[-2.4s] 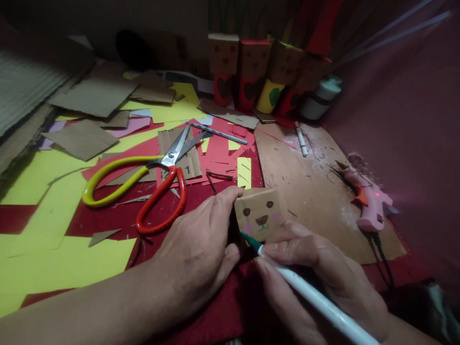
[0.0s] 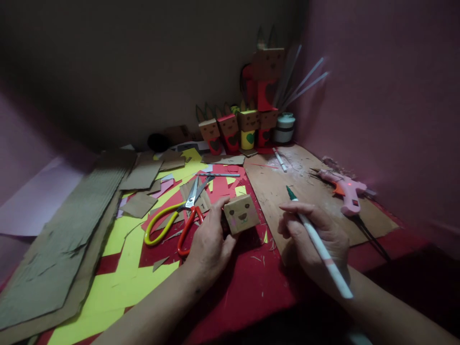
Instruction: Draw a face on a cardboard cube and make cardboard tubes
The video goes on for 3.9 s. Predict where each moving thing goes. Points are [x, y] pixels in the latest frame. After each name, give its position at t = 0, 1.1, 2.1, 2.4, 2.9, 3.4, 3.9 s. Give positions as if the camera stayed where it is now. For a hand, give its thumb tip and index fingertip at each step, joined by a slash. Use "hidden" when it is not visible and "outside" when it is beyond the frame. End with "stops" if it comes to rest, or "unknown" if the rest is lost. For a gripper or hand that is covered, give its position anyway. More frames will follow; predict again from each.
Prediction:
cardboard cube with drawn face: [241, 215] [236, 204] [240, 199] stops
white marker with green tip: [318, 242] [319, 255] [323, 213] [307, 218] [301, 232] [291, 231] [285, 235]
small white marker cap: hidden hidden [227, 233] [240, 244] [246, 244] [249, 247] [248, 251]
left hand: [235, 228]/[231, 201] [230, 217]/[225, 192] [229, 235]/[234, 211] [243, 251]/[242, 256] [251, 251]/[252, 260] [252, 253]/[258, 259] [250, 261]/[260, 262]
right hand: [289, 219]/[281, 210] [289, 233]/[280, 219] [289, 206]/[285, 205] [282, 220]/[288, 224] [267, 236]/[274, 240] [260, 243]/[266, 243] [256, 252]/[264, 246]

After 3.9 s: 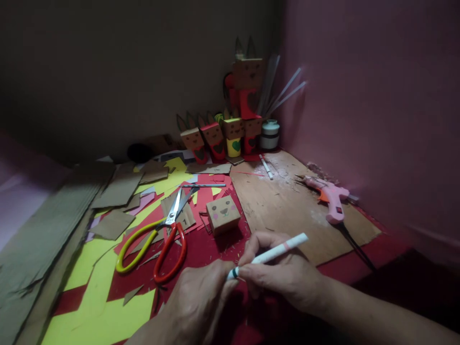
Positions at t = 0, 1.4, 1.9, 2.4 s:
white marker with green tip: [270, 255] [262, 160] [262, 171] [259, 172]
white marker with dark band: [267, 168] [265, 151] [268, 164] [264, 170]
right hand: [236, 281]/[247, 269] [256, 158]/[256, 160] [260, 162]/[255, 164] [258, 173]/[247, 172]

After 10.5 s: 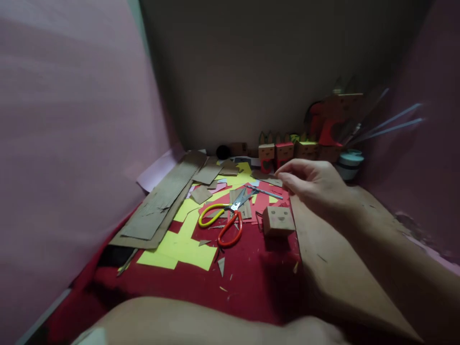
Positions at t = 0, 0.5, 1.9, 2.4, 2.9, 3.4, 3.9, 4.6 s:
cardboard cube with drawn face: [277, 222] [278, 223] [316, 209] stops
long corrugated cardboard strip: [169, 194] [171, 192] [170, 190] [246, 182] [248, 213] [241, 195] [234, 176] [245, 188]
left hand: [307, 332]/[318, 334] [168, 203]/[157, 189] [171, 198]/[165, 189] [254, 208]/[247, 195] [248, 193]/[245, 185] [244, 186]/[245, 183] [245, 187]/[246, 183] [259, 205]/[259, 199]
right hand: [276, 180]/[272, 183] [288, 231]/[274, 204] [268, 253]/[257, 241] [262, 230]/[255, 213] [262, 238]/[254, 227] [261, 243]/[254, 231] [265, 246]/[261, 237] [264, 239]/[261, 230]

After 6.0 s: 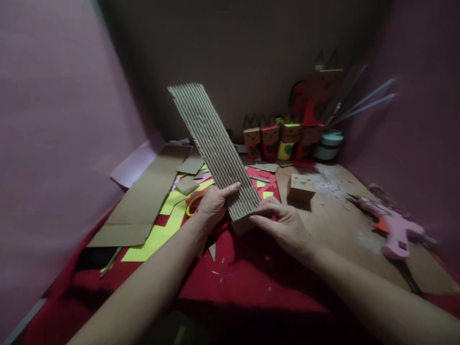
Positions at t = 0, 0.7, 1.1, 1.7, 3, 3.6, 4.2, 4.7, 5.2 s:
long corrugated cardboard strip: [218, 155] [223, 127] [223, 103] [217, 105] [284, 112] [310, 131] [326, 130] [250, 104] [236, 103]
left hand: [243, 185]/[241, 181] [254, 193]/[260, 189] [253, 205]/[259, 192] [249, 201]/[253, 187] [255, 199]/[259, 195] [250, 217]/[267, 192] [244, 199]/[255, 193] [249, 194]/[250, 186] [242, 196]/[244, 188]
right hand: [250, 219]/[251, 222] [254, 206]/[254, 204] [256, 206]/[257, 205] [258, 197]/[253, 187] [261, 202]/[260, 194] [259, 198]/[259, 195] [266, 187]/[263, 186] [258, 193]/[254, 193] [261, 194]/[254, 197]

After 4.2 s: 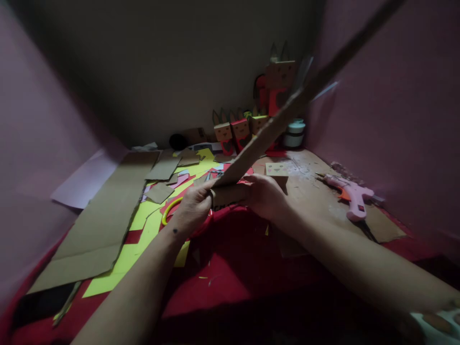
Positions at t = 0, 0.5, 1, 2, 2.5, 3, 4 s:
long corrugated cardboard strip: [286, 115] [209, 94] [194, 94] [216, 97] [213, 91] [227, 123] [228, 132]
left hand: [221, 195]/[232, 187] [224, 188]/[225, 180] [219, 193]/[220, 185] [227, 201]/[228, 194] [232, 199]/[236, 192] [222, 206]/[230, 192] [206, 191]/[209, 190]
right hand: [242, 179]/[239, 179] [234, 186]/[230, 187] [237, 187]/[230, 191] [233, 197]/[234, 199] [231, 198]/[230, 199] [237, 202]/[230, 201] [234, 203]/[230, 204]

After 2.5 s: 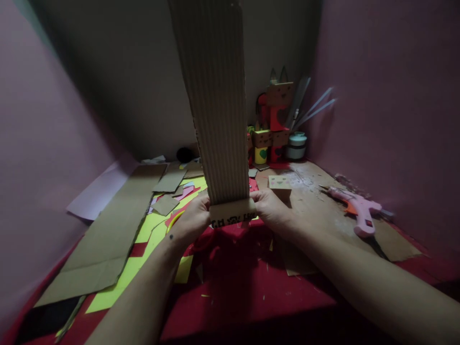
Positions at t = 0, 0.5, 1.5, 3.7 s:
long corrugated cardboard strip: [218, 113] [231, 140] [231, 148] [204, 165]
left hand: [236, 212]/[239, 205] [226, 219]/[234, 205] [210, 204]/[213, 203] unknown
right hand: [235, 212]/[234, 212] [241, 216]/[234, 214] [238, 217]/[234, 218] [247, 227]/[241, 225]

